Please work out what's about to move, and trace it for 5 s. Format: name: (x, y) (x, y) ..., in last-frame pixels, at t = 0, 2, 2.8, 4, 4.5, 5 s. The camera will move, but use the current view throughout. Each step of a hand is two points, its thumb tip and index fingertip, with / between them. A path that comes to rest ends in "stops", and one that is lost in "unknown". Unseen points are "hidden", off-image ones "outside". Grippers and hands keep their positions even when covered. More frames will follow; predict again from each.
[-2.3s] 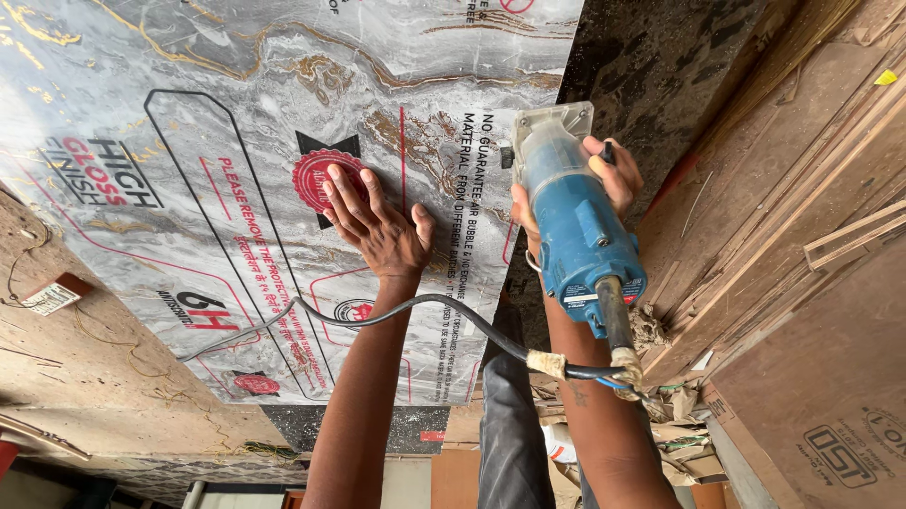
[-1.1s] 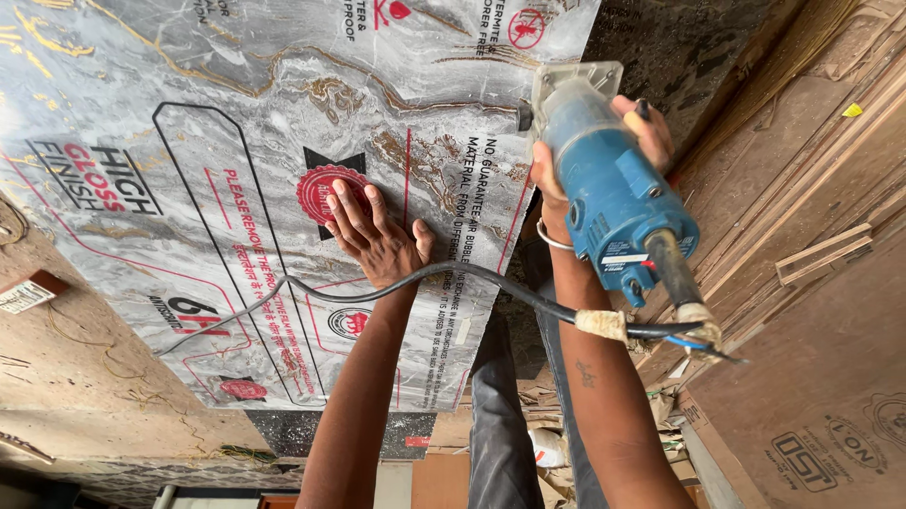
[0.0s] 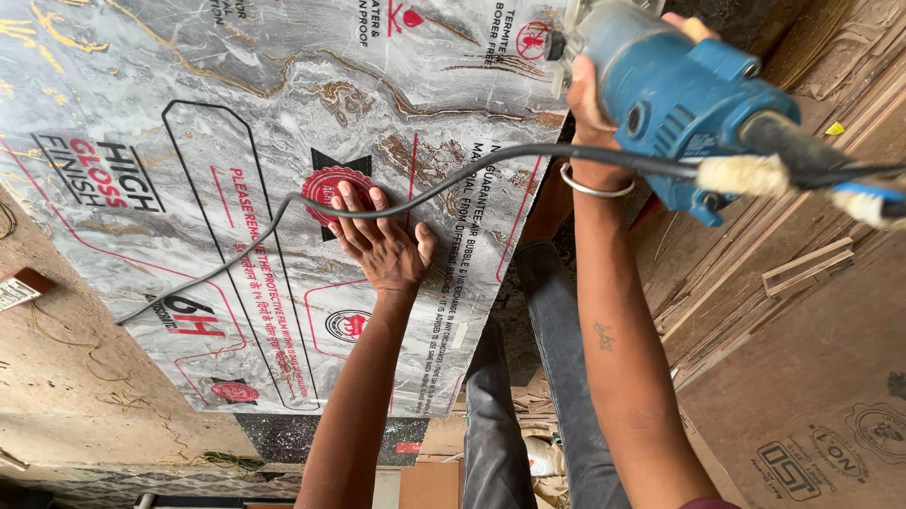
blue corded trim router: (679, 102) hidden (527, 344) (613, 175) (657, 104) (675, 48)
left hand: (420, 221)/(371, 190) (422, 220)/(372, 187) (421, 219)/(370, 187) (421, 219)/(372, 186) (481, 190)/(425, 153) (512, 74)/(455, 22)

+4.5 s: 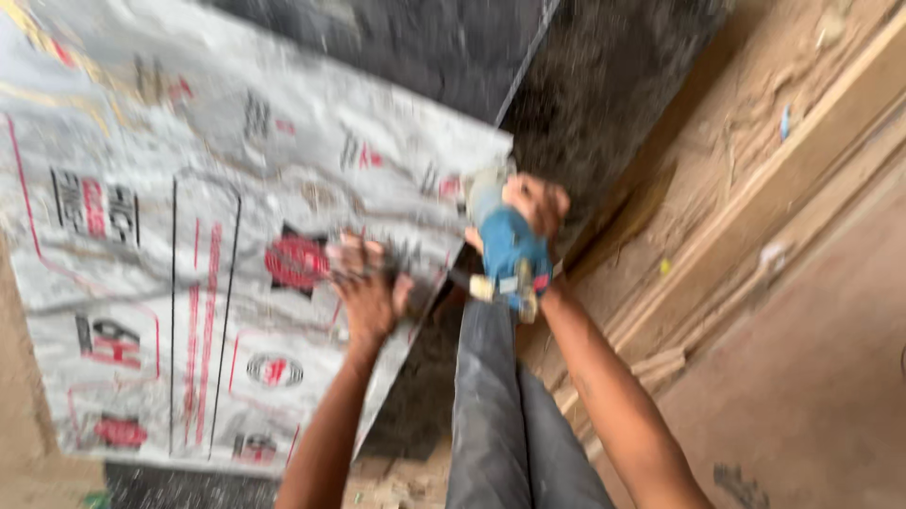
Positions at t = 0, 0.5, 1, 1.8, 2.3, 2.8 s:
blue corded trim router: (505, 238) (515, 211) (537, 172) (537, 154) (522, 159) (537, 164)
left hand: (403, 266)/(367, 233) (435, 195)/(403, 157) (437, 193)/(405, 155) (444, 189)/(408, 151) (470, 212)/(431, 167) (342, 180)/(296, 197)
right hand: (465, 222)/(510, 186) (471, 199)/(519, 160) (487, 172)/(534, 119) (495, 168)/(513, 107) (496, 179)/(482, 118) (508, 180)/(488, 125)

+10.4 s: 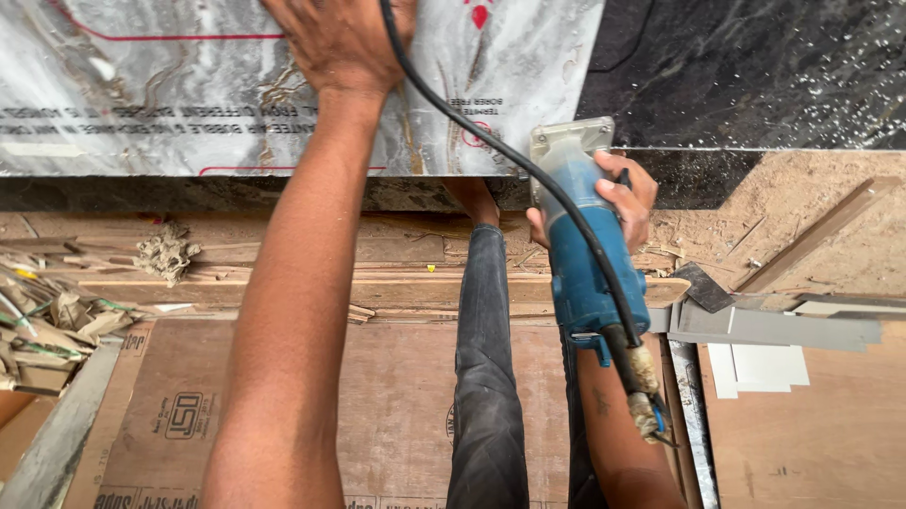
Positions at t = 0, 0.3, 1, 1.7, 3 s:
blue corded trim router: (587, 247) (586, 246) (590, 236) (594, 226) (606, 214)
right hand: (521, 211)/(602, 183) (524, 202)/(605, 179) (526, 196)/(610, 168) (527, 187)/(612, 155) (527, 164)/(619, 132)

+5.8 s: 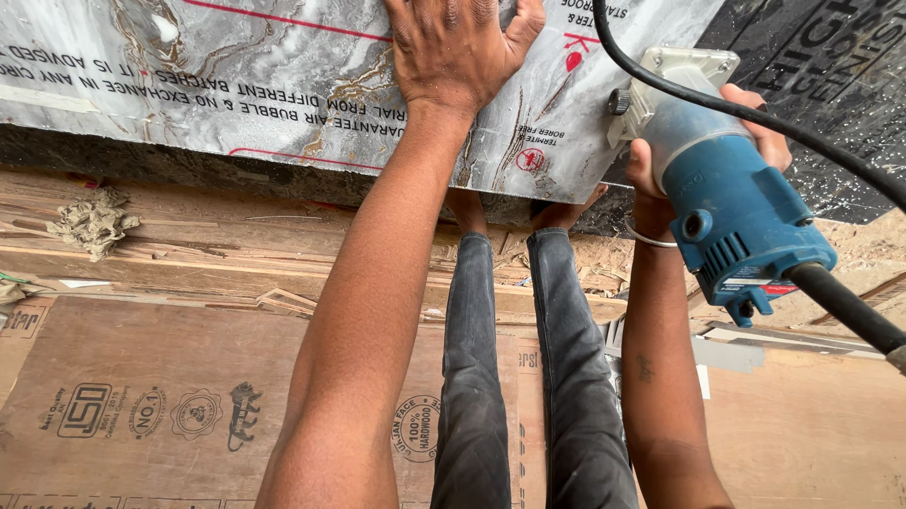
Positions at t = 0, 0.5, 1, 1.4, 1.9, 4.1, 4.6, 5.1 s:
blue corded trim router: (719, 184) (734, 171) (727, 183) (743, 174) (768, 153) (768, 131) (630, 267) (628, 271)
right hand: (635, 144)/(678, 124) (646, 133)/(696, 113) (645, 126)/(703, 106) (647, 124)/(710, 99) (659, 115)/(733, 90) (658, 88)/(733, 63) (577, 231)/(652, 212) (579, 242)/(649, 227)

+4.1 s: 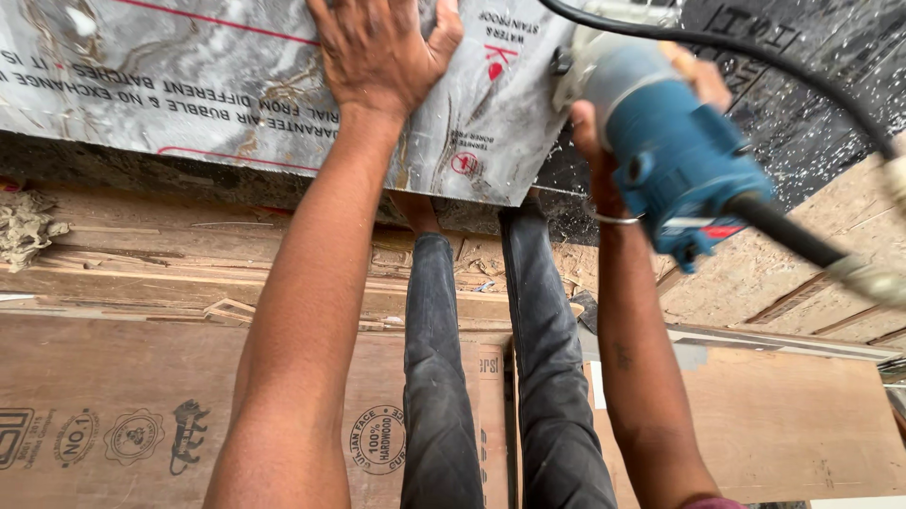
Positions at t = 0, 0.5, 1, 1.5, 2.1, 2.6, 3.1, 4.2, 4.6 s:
blue corded trim router: (662, 139) (554, 263) (551, 267) (590, 229) (644, 154) (713, 81) (753, 34) outside outside
right hand: (570, 99)/(631, 78) (506, 230)/(570, 212) (507, 240)/(566, 225) (535, 192)/(610, 172) (591, 107)/(685, 79) (650, 21)/outside outside outside outside

